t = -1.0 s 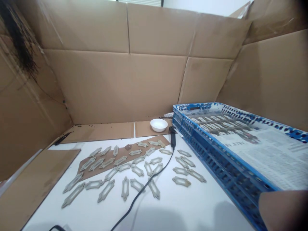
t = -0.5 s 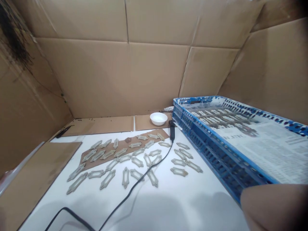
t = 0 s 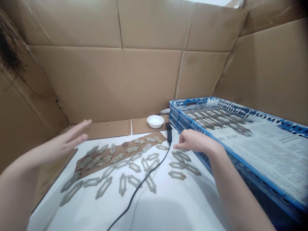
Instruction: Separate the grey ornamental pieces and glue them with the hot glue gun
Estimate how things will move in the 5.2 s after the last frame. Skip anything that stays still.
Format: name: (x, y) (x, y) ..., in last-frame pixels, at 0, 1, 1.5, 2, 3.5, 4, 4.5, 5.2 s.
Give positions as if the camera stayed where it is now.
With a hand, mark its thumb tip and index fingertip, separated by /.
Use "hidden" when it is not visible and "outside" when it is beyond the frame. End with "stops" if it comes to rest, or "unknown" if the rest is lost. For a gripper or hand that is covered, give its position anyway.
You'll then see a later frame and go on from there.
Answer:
black and orange hot glue gun: (169, 132) (169, 130) (172, 122) (157, 125) (142, 152) (142, 154) (143, 155) (152, 135)
grey ornamental piece: (92, 151) (97, 142) (99, 137) (120, 142) (124, 149) (124, 150) (125, 150) (123, 147)
left hand: (89, 141)/(89, 127) (94, 153)/(92, 154) (101, 138)/(99, 140) (122, 143)/(120, 148) (125, 147)/(126, 142) (125, 148)/(125, 143) (125, 149)/(126, 144) (122, 147)/(124, 143)
right hand: (174, 147)/(185, 150) (166, 135)/(168, 131) (172, 128)/(172, 126) (156, 128)/(156, 135) (141, 159)/(148, 157) (142, 159)/(148, 157) (142, 161)/(149, 158) (153, 133)/(148, 146)

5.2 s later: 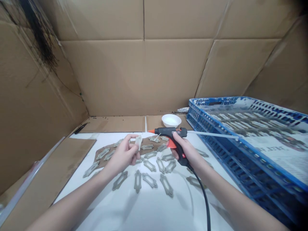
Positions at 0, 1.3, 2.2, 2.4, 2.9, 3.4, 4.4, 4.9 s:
black and orange hot glue gun: (170, 134) (163, 145) (158, 153) (158, 153) (158, 153) (158, 155) (162, 150) (167, 140)
grey ornamental piece: (139, 142) (139, 145) (139, 146) (139, 146) (139, 146) (140, 147) (140, 143) (128, 136)
left hand: (141, 144)/(142, 140) (142, 145)/(143, 141) (143, 146)/(143, 143) (143, 146)/(143, 143) (143, 147)/(142, 143) (144, 147)/(142, 144) (141, 146)/(142, 139) (131, 136)/(129, 134)
right hand: (174, 132)/(167, 146) (163, 151)/(165, 152) (159, 160)/(166, 159) (159, 160)/(165, 158) (159, 160)/(166, 160) (161, 162)/(167, 161) (159, 155)/(162, 157) (169, 138)/(166, 154)

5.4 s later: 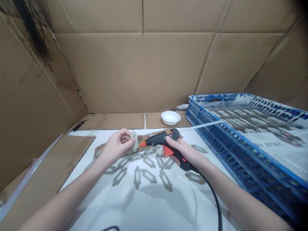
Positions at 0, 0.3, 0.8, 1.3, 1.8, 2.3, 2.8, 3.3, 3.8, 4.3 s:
black and orange hot glue gun: (163, 139) (161, 140) (160, 141) (161, 144) (169, 136) (170, 132) (169, 132) (169, 132) (165, 135) (163, 140)
grey ornamental piece: (134, 141) (135, 142) (136, 142) (138, 142) (132, 139) (110, 131) (82, 142) stops
grey ornamental piece: (102, 150) (102, 150) (102, 150) (102, 150) (102, 150) (102, 150) (102, 150) (115, 144) (128, 138) (136, 142)
left hand: (136, 140)/(133, 140) (136, 143)/(133, 143) (138, 143)/(134, 144) (139, 145)/(134, 146) (134, 138)/(128, 139) (113, 133)/(111, 133) (89, 137)/(84, 140) (102, 153)/(101, 150) (129, 138)/(126, 142) (136, 144)/(139, 137)
right hand: (166, 137)/(166, 154) (164, 139)/(173, 159) (163, 141)/(171, 159) (161, 147)/(167, 158) (168, 140)/(171, 151) (174, 127)/(167, 144) (174, 129)/(165, 146) (175, 129)/(166, 146) (170, 135)/(162, 147) (165, 146)/(164, 148)

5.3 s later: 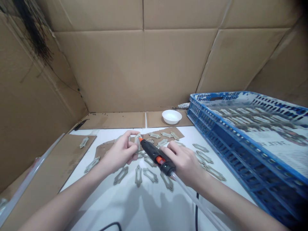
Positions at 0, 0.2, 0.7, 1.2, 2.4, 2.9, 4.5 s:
black and orange hot glue gun: (156, 156) (156, 156) (164, 137) (164, 137) (162, 145) (164, 151) (174, 127)
grey ornamental piece: (138, 142) (138, 142) (132, 135) (135, 140) (139, 145) (142, 149) (72, 145)
left hand: (139, 145)/(141, 136) (139, 146)/(141, 137) (134, 138)/(135, 136) (136, 141)/(133, 142) (138, 150)/(135, 150) (139, 151)/(136, 151) unknown
right hand: (164, 158)/(163, 156) (166, 158)/(164, 158) (165, 138)/(165, 150) (168, 136)/(166, 153) (163, 148)/(167, 153) (163, 159)/(167, 163) (178, 125)/(172, 141)

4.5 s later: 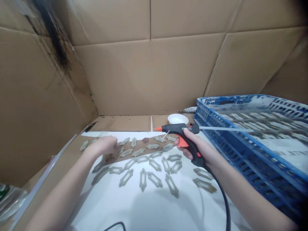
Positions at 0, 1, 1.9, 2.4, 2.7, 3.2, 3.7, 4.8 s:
black and orange hot glue gun: (179, 131) (173, 145) (163, 163) (160, 166) (167, 151) (170, 142) (168, 146) (167, 152)
grey ornamental piece: hidden (140, 142) (140, 146) (141, 146) (137, 142) (138, 142) (143, 147) (144, 150)
right hand: (184, 129)/(177, 145) (171, 152)/(178, 155) (168, 168)/(167, 162) (169, 167)/(167, 164) (166, 156)/(169, 157) (174, 141)/(170, 158) (170, 146)/(179, 161) (168, 156)/(175, 167)

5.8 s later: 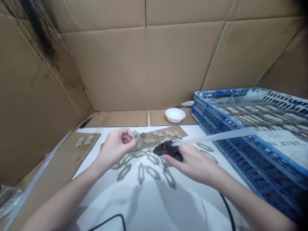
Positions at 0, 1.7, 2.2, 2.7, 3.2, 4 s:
black and orange hot glue gun: (167, 150) (171, 131) (171, 131) (171, 130) (171, 136) (164, 156)
grey ornamental piece: (137, 139) (68, 150) stops
grey ornamental piece: hidden (120, 138) (122, 137) (123, 132) (133, 137) (135, 143)
left hand: (137, 143)/(134, 145) (79, 137)/(75, 138) (124, 136)/(121, 139) (124, 135)/(124, 136) (136, 139)/(137, 132) (138, 146)/(138, 139)
right hand: (166, 153)/(172, 159) (179, 128)/(167, 146) (177, 128)/(166, 145) (178, 128)/(167, 144) (173, 141)/(171, 147) (163, 166)/(163, 153)

